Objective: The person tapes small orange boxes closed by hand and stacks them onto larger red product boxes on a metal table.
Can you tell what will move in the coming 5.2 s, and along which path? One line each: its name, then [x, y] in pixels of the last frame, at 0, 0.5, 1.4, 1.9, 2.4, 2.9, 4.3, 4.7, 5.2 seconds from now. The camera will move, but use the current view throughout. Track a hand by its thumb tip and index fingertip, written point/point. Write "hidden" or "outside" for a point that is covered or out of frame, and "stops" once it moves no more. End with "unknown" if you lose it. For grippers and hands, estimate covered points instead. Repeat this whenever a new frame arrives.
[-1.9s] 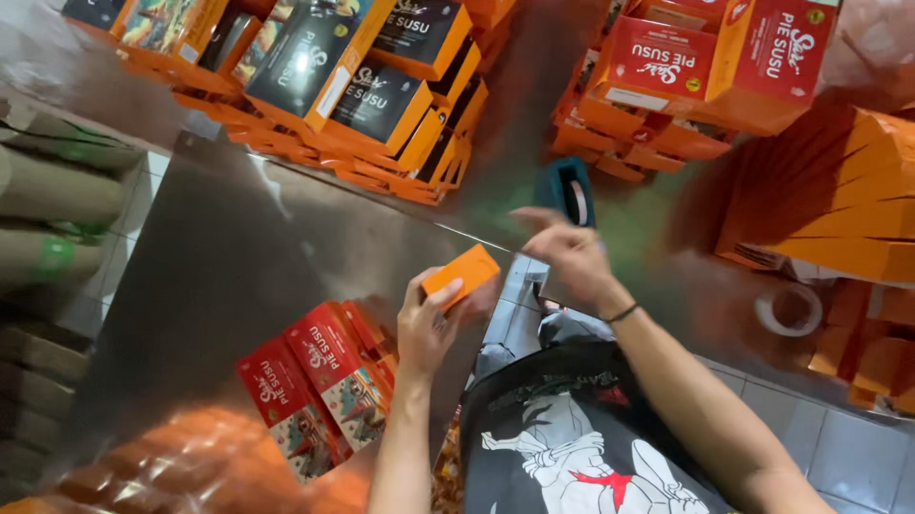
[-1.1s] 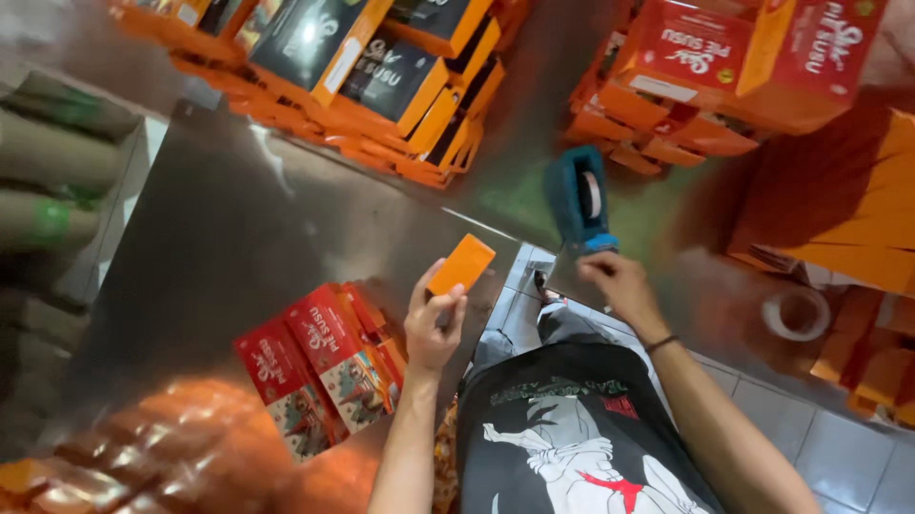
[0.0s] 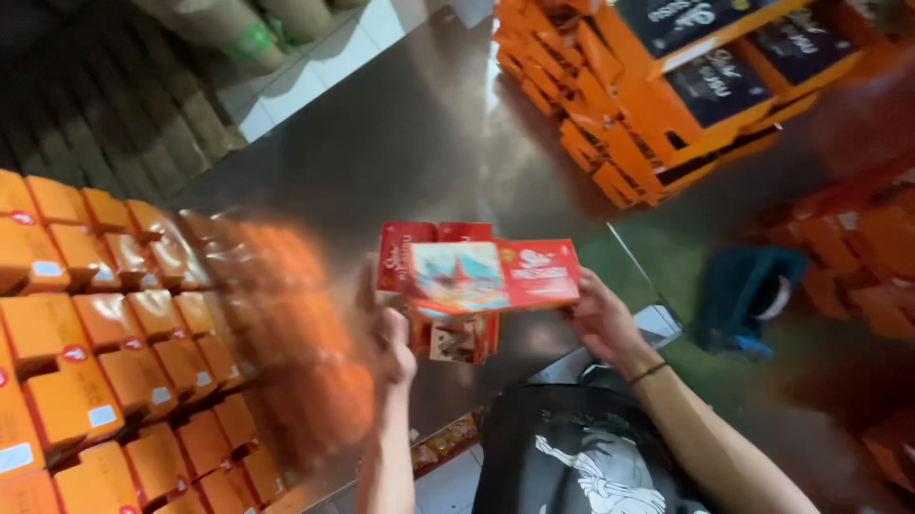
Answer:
red and orange Pie Susu box: [493, 276] [428, 257] stops
red and orange Pie Susu box: hidden hidden [816, 305] [603, 298] [612, 289] [614, 290] [667, 278] [669, 286] [662, 295]
left hand: [432, 324]/[432, 300] [369, 274]/[359, 263] [774, 351]/[862, 322] [592, 331]/[620, 307] [615, 318]/[609, 310] [612, 315]/[601, 305] [667, 304]/[677, 292] [673, 317]/[679, 306] [677, 326]/[681, 316]
right hand: [583, 288]/[570, 277] [491, 284]/[501, 254] [889, 407]/[860, 320] [767, 327]/[751, 336] [745, 376]/[755, 379] [609, 305]/[622, 326] [759, 365]/[752, 372] [714, 363]/[732, 325] [677, 314]/[695, 289]

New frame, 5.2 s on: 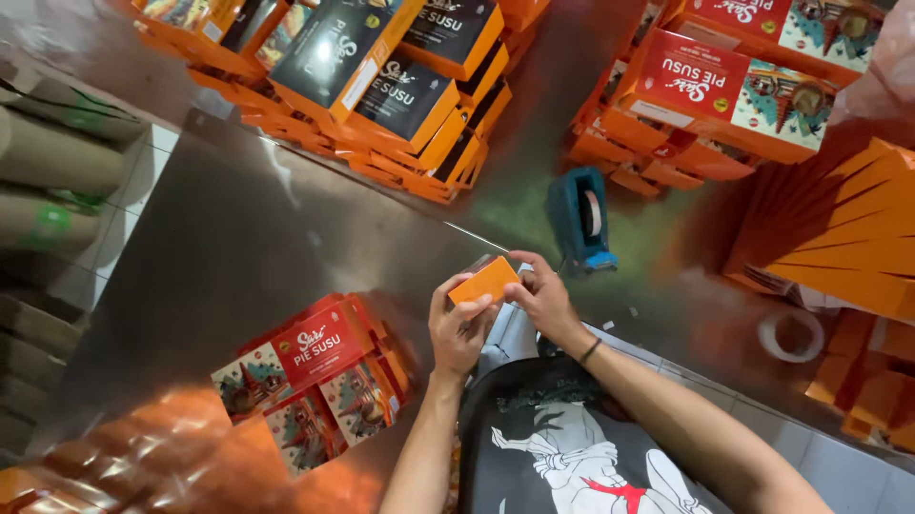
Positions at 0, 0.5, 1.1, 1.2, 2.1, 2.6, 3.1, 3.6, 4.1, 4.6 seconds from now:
red and orange Pie Susu box: [483, 283] [471, 264] [483, 278] [476, 278] [487, 292] [494, 345] [320, 419] stops
red and orange Pie Susu box: [732, 94] [732, 94] [732, 94] [732, 94] [732, 94] [732, 94] [732, 94] [732, 94] [580, 235] [479, 282]
left hand: [494, 312]/[491, 304] [409, 319]/[394, 311] [490, 307]/[487, 304] [483, 305]/[479, 302] [489, 331]/[492, 335] [461, 424]/[463, 418] [255, 478]/[275, 468] [473, 298]/[506, 303] [509, 297]/[484, 255] [500, 297]/[492, 279]
right hand: [504, 292]/[510, 259] [523, 264]/[544, 226] [593, 243]/[590, 256] [596, 248]/[593, 259] [478, 307]/[494, 282] [498, 333]/[492, 325] [380, 410]/[385, 377] [614, 157]/[606, 132] [593, 264]/[595, 195] [600, 252]/[603, 254]

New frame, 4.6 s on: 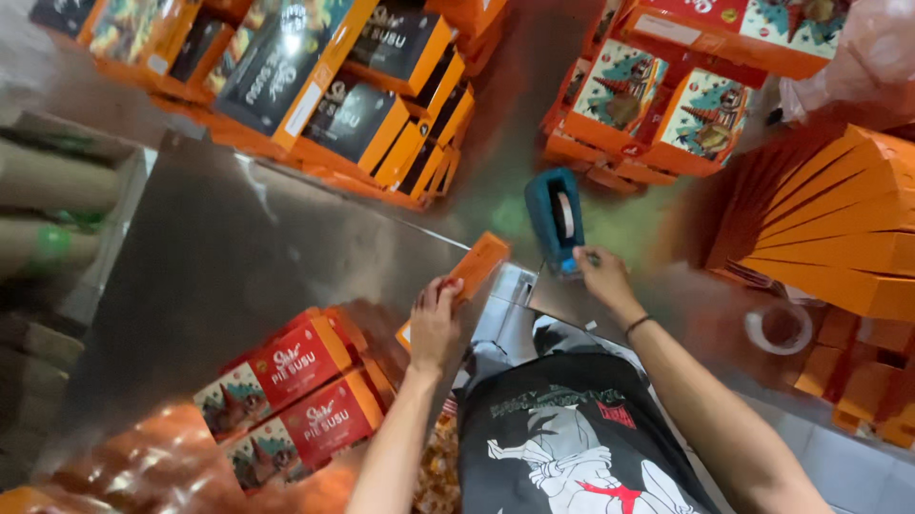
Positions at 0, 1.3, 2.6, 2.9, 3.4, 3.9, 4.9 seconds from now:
red and orange Pie Susu box: [455, 290] [451, 291] [450, 286] [461, 294] [433, 278] [454, 299] [452, 299]
left hand: [469, 307]/[461, 290] [452, 319]/[441, 318] [464, 310]/[454, 296] [473, 320]/[471, 312] [432, 303]/[422, 294] [463, 326]/[449, 299] [463, 341]/[462, 338]
right hand: [572, 255]/[577, 256] [437, 302]/[454, 305] [589, 283]/[594, 287] [491, 312]/[517, 259] [475, 279]/[497, 284] [456, 336]/[453, 330] [484, 340]/[496, 269]

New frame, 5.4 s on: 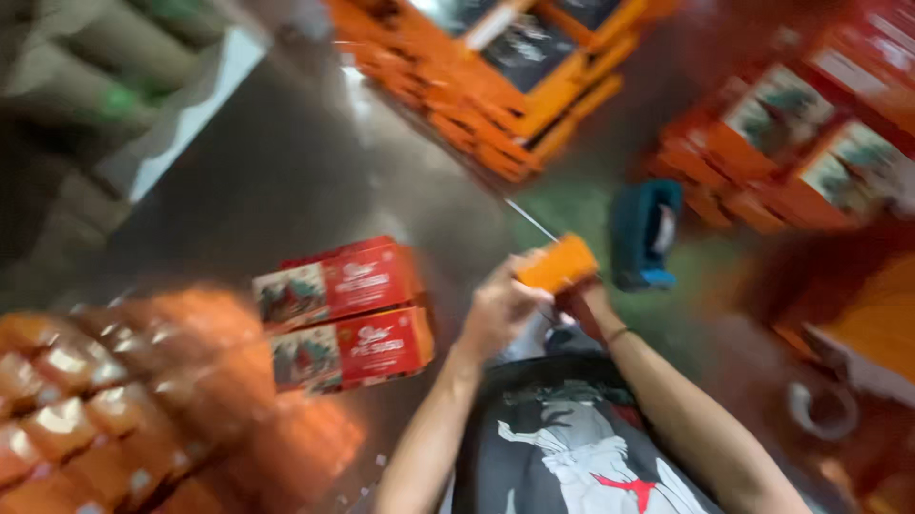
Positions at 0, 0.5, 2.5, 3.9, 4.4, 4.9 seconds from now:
red and orange Pie Susu box: [555, 267] [373, 294] hidden [299, 328] stops
red and orange Pie Susu box: [872, 57] hidden outside [539, 249] stops
left hand: [552, 311]/[554, 307] [338, 396]/[327, 401] unknown
right hand: [571, 269]/[561, 269] [402, 258]/[418, 231] [887, 140]/outside [654, 304]/[653, 309] [531, 277]/[549, 287] [547, 266]/[550, 263]

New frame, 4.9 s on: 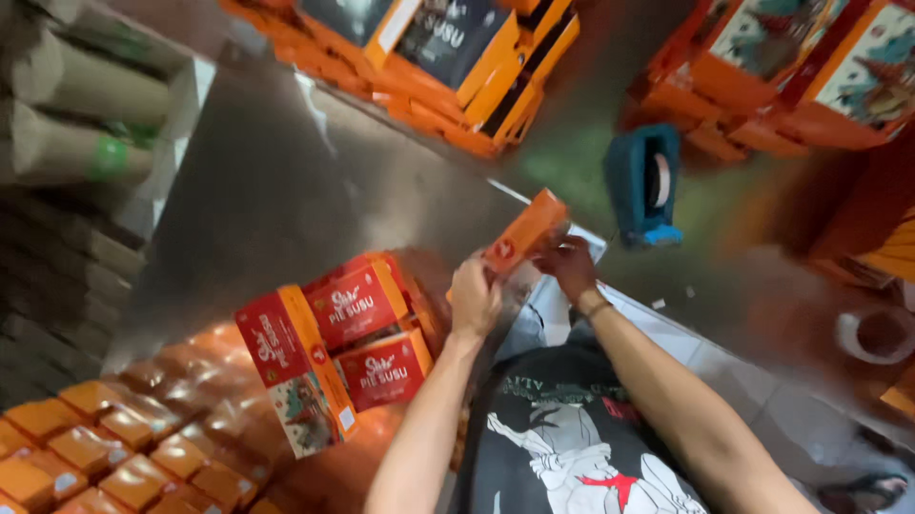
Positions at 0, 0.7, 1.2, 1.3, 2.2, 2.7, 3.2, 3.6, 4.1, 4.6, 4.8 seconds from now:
red and orange Pie Susu box: [512, 243] [535, 251] [524, 254] [533, 256] [514, 240] [529, 256] [526, 254] [540, 267] [539, 256] [387, 348] [338, 356]
left hand: [507, 279]/[491, 272] [548, 285]/[548, 275] [540, 284]/[536, 272] [548, 290]/[544, 279] [443, 294]/[432, 281] [533, 298]/[534, 284] [536, 292]/[532, 285] [538, 314]/[541, 312] [532, 319]/[534, 321] [310, 418]/[266, 404] [300, 405]/[234, 394]
right hand: [534, 250]/[538, 246] [661, 221]/[656, 226] [649, 275]/[645, 268] [597, 288]/[597, 252] [585, 247]/[604, 213] [667, 224]/[660, 230] [658, 259]/[662, 262] [558, 309]/[588, 235] [547, 274]/[543, 243] [371, 325]/[376, 282] [362, 382]/[352, 313]

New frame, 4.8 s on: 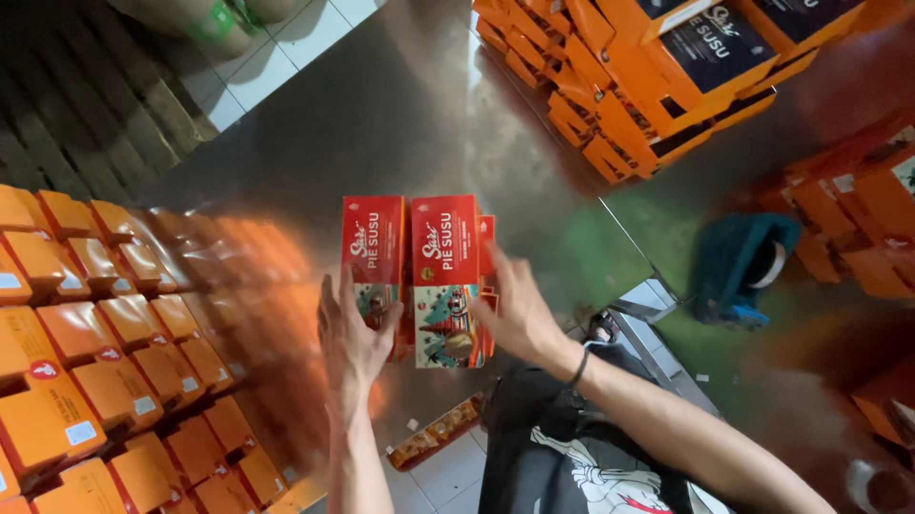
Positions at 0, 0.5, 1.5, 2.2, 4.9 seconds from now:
left hand: [402, 305]/[345, 267] [369, 287]/[349, 268] [368, 286]/[349, 271] [368, 287]/[352, 272] [670, 259]/[712, 260]
right hand: [471, 310]/[492, 244] [484, 291]/[495, 260] [485, 298]/[498, 286] [487, 321]/[499, 320] [844, 322]/[788, 253]

